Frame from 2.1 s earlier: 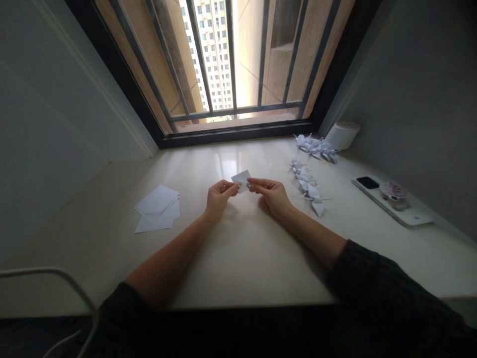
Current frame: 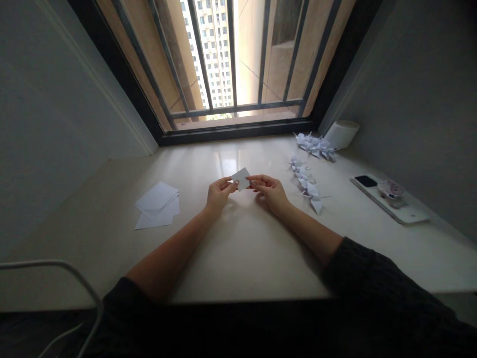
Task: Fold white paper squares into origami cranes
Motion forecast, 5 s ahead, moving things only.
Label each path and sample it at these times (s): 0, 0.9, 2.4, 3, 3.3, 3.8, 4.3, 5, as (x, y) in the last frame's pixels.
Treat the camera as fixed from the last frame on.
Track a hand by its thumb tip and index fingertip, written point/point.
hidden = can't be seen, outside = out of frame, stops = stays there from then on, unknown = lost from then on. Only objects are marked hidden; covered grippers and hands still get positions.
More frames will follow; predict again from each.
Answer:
partly folded white origami paper: (241, 179) (239, 189) (242, 181) stops
left hand: (240, 183)/(239, 180) (235, 180)/(231, 169) (238, 183)/(243, 179) (241, 184)/(241, 180) stops
right hand: (251, 184)/(249, 180) (244, 194)/(242, 185) (246, 186)/(244, 180) stops

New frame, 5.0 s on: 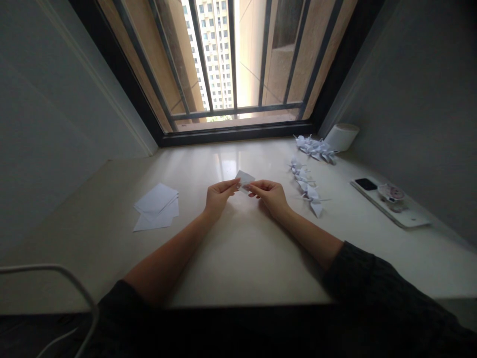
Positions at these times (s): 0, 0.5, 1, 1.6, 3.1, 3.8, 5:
left hand: (239, 186)/(239, 179) (238, 185)/(238, 178) (242, 187)/(242, 187) (241, 185)/(243, 190) (246, 189)/(247, 195) (245, 188)/(246, 192) (243, 189)/(241, 177)
right hand: (247, 187)/(248, 187) (247, 186)/(249, 186) (249, 186)/(251, 185) (250, 185)/(252, 184) (252, 184)/(259, 181) (252, 184)/(260, 181) (252, 186)/(249, 183)

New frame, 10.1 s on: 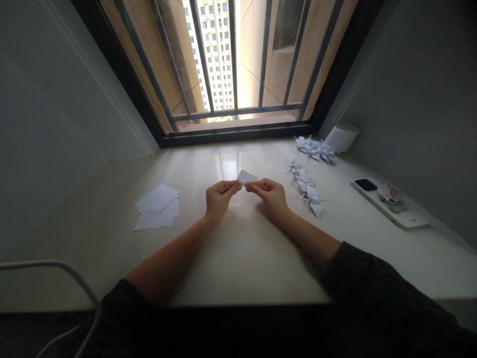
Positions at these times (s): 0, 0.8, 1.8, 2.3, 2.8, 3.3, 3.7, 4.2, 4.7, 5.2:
partly folded white origami paper: (247, 178) (246, 179) (249, 180) (249, 180) (247, 179) (248, 190) (239, 188) (238, 187) (241, 181) (241, 179)
left hand: (241, 186)/(238, 182) (247, 191)/(245, 189) (243, 187)/(249, 189) (244, 188)/(248, 188) (243, 187)/(247, 187) (245, 189)/(246, 191) (239, 184)/(240, 186) (238, 184)/(236, 177) (242, 187)/(241, 183) (241, 185)/(240, 184)
right hand: (248, 186)/(253, 186) (250, 188)/(262, 189) (253, 183)/(263, 183) (251, 188)/(257, 179) (254, 182)/(257, 177) (252, 189)/(243, 186) (243, 198)/(243, 186) (244, 196)/(242, 185) (249, 187)/(248, 182) (250, 186)/(250, 181)

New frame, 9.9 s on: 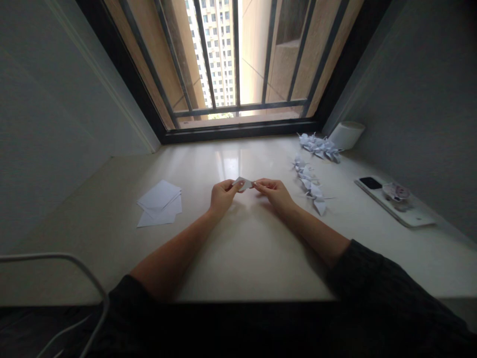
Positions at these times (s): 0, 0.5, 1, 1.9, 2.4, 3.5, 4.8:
left hand: (244, 182)/(245, 188) (244, 182)/(245, 188) (244, 182)/(244, 187) (239, 179)/(244, 185) (234, 176)/(240, 183) (247, 186)/(244, 174) (254, 195)/(252, 188)

